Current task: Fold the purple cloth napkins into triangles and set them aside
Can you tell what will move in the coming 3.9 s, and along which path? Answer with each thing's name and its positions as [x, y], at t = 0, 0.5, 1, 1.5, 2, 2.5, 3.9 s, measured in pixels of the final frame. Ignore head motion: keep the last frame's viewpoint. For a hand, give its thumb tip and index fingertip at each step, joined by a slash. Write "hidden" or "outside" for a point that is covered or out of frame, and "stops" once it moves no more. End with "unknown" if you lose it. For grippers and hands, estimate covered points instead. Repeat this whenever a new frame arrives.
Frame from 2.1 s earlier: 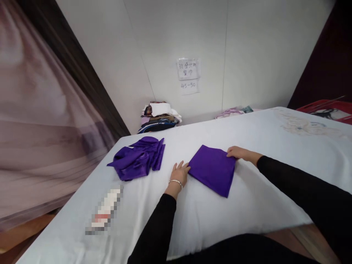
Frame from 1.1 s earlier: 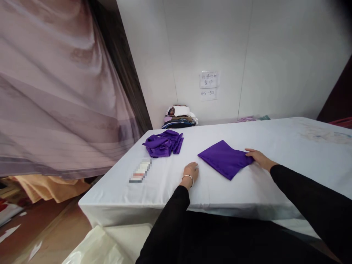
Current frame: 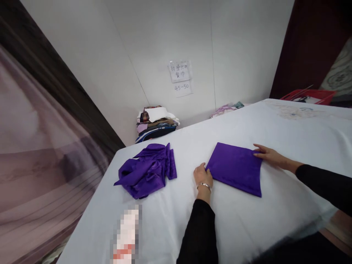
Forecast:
folded purple cloth napkin: [235, 167] [233, 167] [230, 166] [228, 168] [225, 168] [228, 171] [228, 171]
left hand: [207, 170]/[205, 163] [206, 170]/[203, 163] [204, 171]/[201, 164] [202, 172]/[198, 166] [200, 173]/[196, 167] [222, 175]/[215, 165] [225, 175]/[214, 167]
right hand: [253, 153]/[251, 145] [252, 155]/[250, 146] [252, 155]/[247, 147] [251, 154]/[245, 146] [249, 156]/[243, 148] [229, 173]/[220, 162] [235, 177]/[224, 166]

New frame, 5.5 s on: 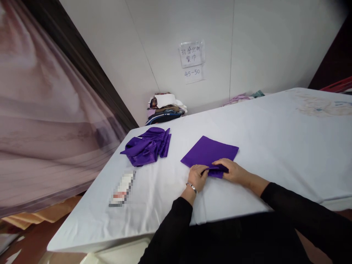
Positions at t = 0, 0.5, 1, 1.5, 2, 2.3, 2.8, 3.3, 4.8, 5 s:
folded purple cloth napkin: [211, 154] [211, 154] [210, 154] [211, 157] [208, 154] [207, 152] [205, 152] [210, 159] [212, 163] [213, 163]
left hand: [207, 170]/[210, 169] [207, 179]/[212, 166] [208, 178]/[214, 172] [194, 171]/[200, 164] [188, 168]/[194, 165] [187, 164]/[188, 157] [184, 163]/[186, 158] [182, 167]/[188, 163] [194, 183]/[202, 173] [207, 189]/[208, 177]
right hand: [220, 173]/[213, 165] [220, 172]/[214, 171] [217, 176]/[212, 176] [217, 178]/[212, 178] [211, 153]/[211, 155] [207, 142]/[209, 144] [205, 141]/[207, 144] [215, 180]/[212, 184] [242, 177]/[232, 176] [240, 175]/[233, 174]

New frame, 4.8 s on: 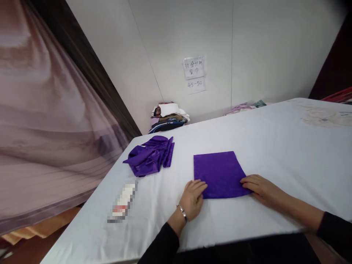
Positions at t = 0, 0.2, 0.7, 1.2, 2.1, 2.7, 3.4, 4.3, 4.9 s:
folded purple cloth napkin: [219, 175] [219, 174] [210, 170] [205, 170] [204, 170] [201, 174] [204, 173] [204, 169] [204, 169]
left hand: [201, 196]/[208, 186] [214, 204]/[215, 190] [208, 199]/[208, 196] [199, 201]/[200, 199] [195, 200]/[196, 202] [181, 200]/[181, 202] [204, 179]/[203, 171] [207, 174]/[201, 165] [208, 174]/[202, 165]
right hand: [252, 190]/[241, 189] [250, 189]/[242, 187] [223, 161]/[222, 161] [199, 159]/[197, 158] [199, 159]/[196, 156] [199, 162]/[197, 158] [199, 161]/[197, 158] [210, 153]/[208, 148] [217, 155]/[215, 156]

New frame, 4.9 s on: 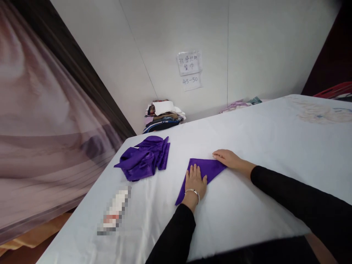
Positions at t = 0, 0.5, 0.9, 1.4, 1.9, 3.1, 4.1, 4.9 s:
left hand: [205, 176]/[200, 167] [202, 177]/[202, 166] [183, 178]/[178, 169] [176, 193]/[174, 189] [176, 191]/[175, 189] [173, 187]/[173, 188] [207, 189]/[195, 172] [204, 175]/[196, 165]
right hand: [215, 155]/[213, 157] [198, 184]/[192, 169] [199, 182]/[195, 168] [203, 180]/[198, 166] [204, 179]/[199, 167] [204, 181]/[198, 168] [204, 184]/[196, 171] [203, 184]/[196, 170]

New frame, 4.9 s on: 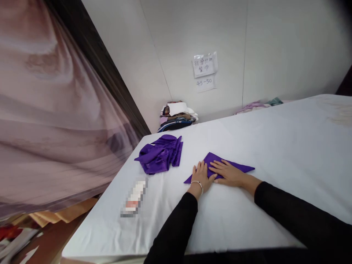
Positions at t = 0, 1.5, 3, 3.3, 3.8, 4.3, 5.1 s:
left hand: [217, 174]/[208, 163] [203, 173]/[195, 165] [216, 170]/[207, 161] stops
right hand: [215, 182]/[208, 168] [206, 181]/[202, 165] [235, 155]/[235, 159] [232, 157]/[232, 160] [225, 152]/[224, 155] [231, 155]/[232, 158] [235, 158]/[235, 161]

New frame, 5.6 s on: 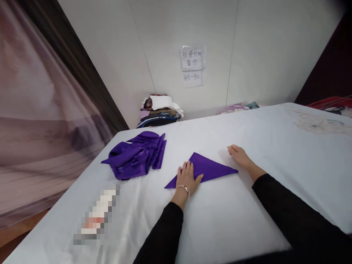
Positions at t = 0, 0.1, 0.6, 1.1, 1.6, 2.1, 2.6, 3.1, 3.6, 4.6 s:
right hand: [228, 148]/[227, 154] [233, 144]/[229, 151] [188, 173]/[185, 161] [189, 168]/[187, 158] [188, 168]/[186, 158] [188, 168]/[186, 158] [189, 168]/[186, 158] stops

